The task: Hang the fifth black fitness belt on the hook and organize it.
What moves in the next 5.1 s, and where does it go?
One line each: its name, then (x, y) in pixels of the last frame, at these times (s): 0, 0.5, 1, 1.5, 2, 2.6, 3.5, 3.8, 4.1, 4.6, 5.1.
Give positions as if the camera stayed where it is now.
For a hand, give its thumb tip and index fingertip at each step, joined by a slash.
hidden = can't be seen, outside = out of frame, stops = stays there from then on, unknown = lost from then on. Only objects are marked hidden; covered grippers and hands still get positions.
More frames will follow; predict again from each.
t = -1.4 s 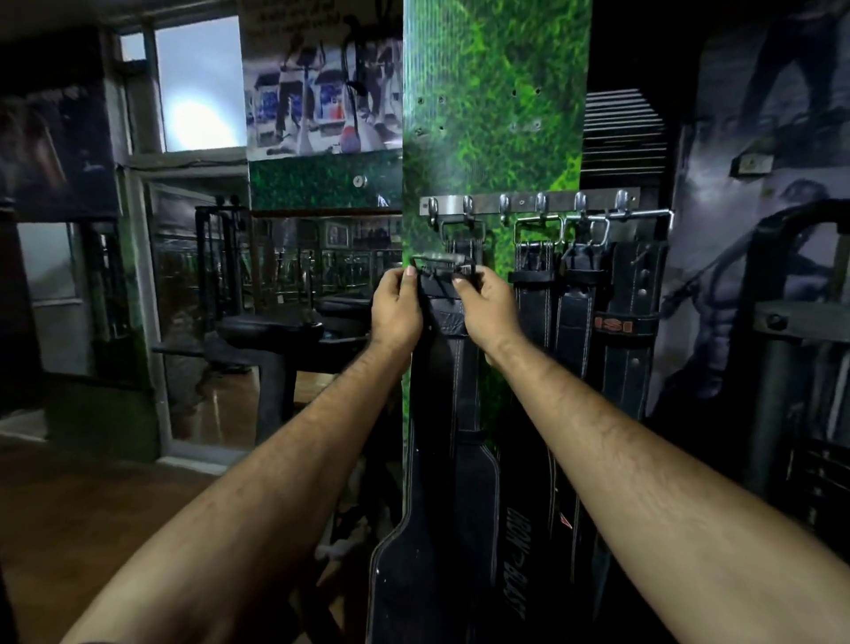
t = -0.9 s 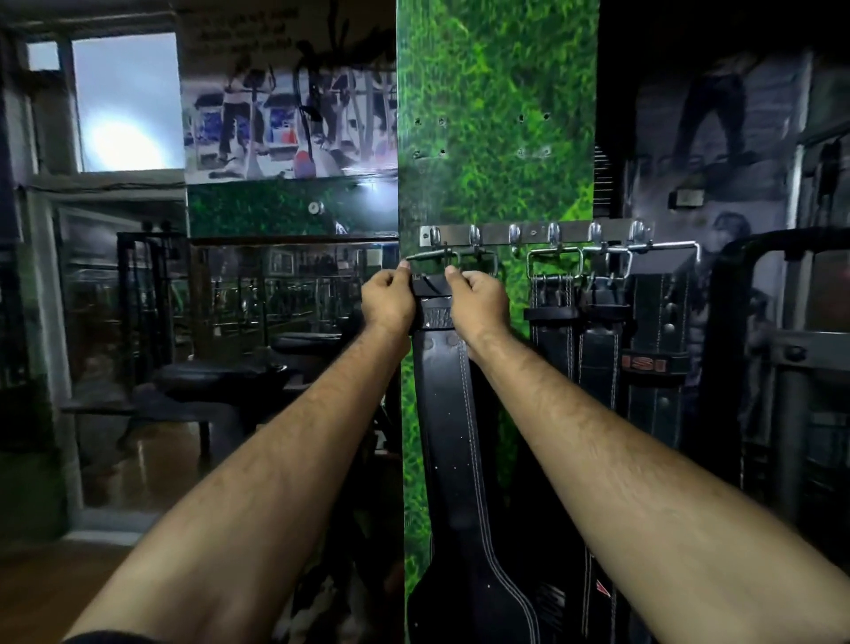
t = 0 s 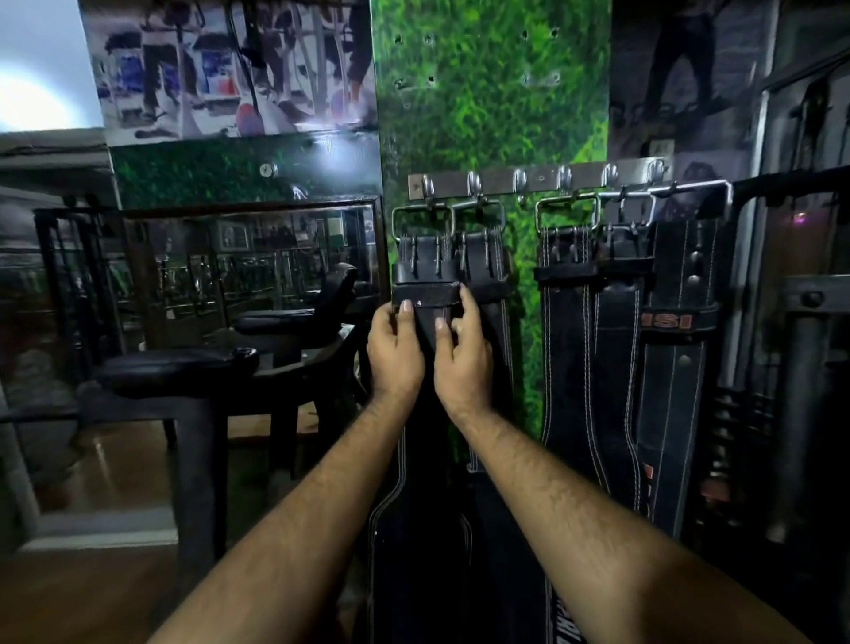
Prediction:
black leather weightlifting belt: (420, 485) (436, 510) (453, 534) (453, 538) (455, 544) (439, 559) (502, 586) (502, 586) (445, 467) (443, 450) (483, 463)
black leather weightlifting belt: (494, 498) (494, 498) (494, 498) (494, 498) (494, 498) (494, 498) (494, 498) (494, 498) (503, 445) (529, 427) (597, 450)
left hand: (402, 305)/(411, 310) (425, 447)/(419, 474) (442, 547)/(423, 541) (452, 596)/(422, 580) outside/(420, 643) outside (488, 364)/(488, 359) (431, 242)/(409, 239) (421, 245)/(409, 254) (424, 218)/(415, 223) (471, 219)/(449, 226)
right hand: (441, 319)/(462, 287) (438, 445)/(467, 471) (462, 553)/(476, 538) (469, 608)/(502, 613) outside outside (523, 365)/(521, 370) (503, 242)/(517, 235) (481, 228)/(495, 248) (535, 194)/(545, 221) (571, 234)/(572, 263)

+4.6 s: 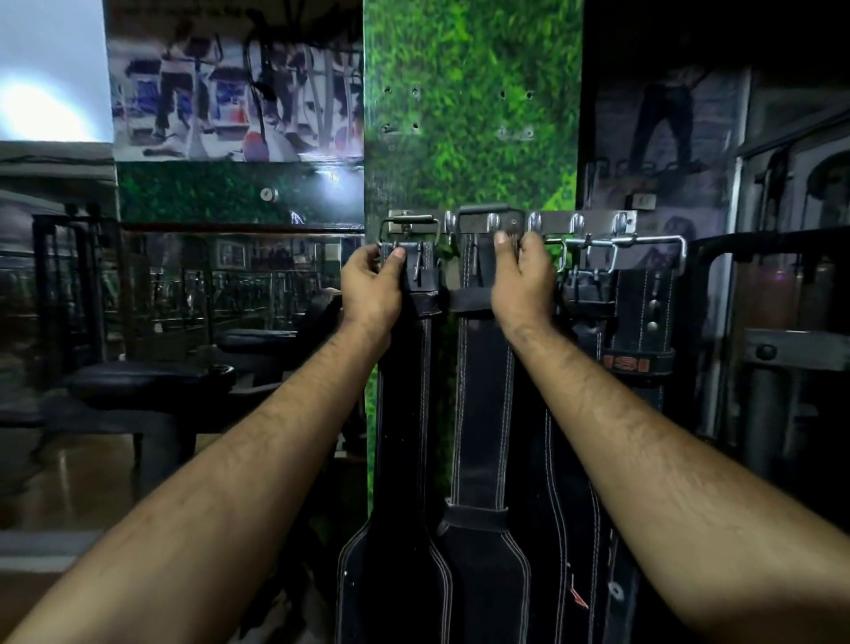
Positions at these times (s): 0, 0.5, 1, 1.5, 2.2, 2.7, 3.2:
black leather weightlifting belt: (400, 478) (439, 494) (479, 554) (466, 628) stops
black leather weightlifting belt: (481, 458) (537, 482) (563, 522) (491, 533) (391, 469) (404, 509) (424, 549)
left hand: (399, 251)/(392, 254) (444, 255)/(425, 259) (476, 321)/(435, 305) (462, 287)/(477, 316) (371, 258)/(374, 289) (384, 405)/(384, 427) (402, 536)/(389, 508)
right hand: (501, 236)/(510, 262) (533, 274)/(535, 302) (540, 289)/(536, 313) (505, 284)/(510, 321) (407, 261)/(420, 298) (405, 419)/(417, 413) (412, 525)/(424, 518)

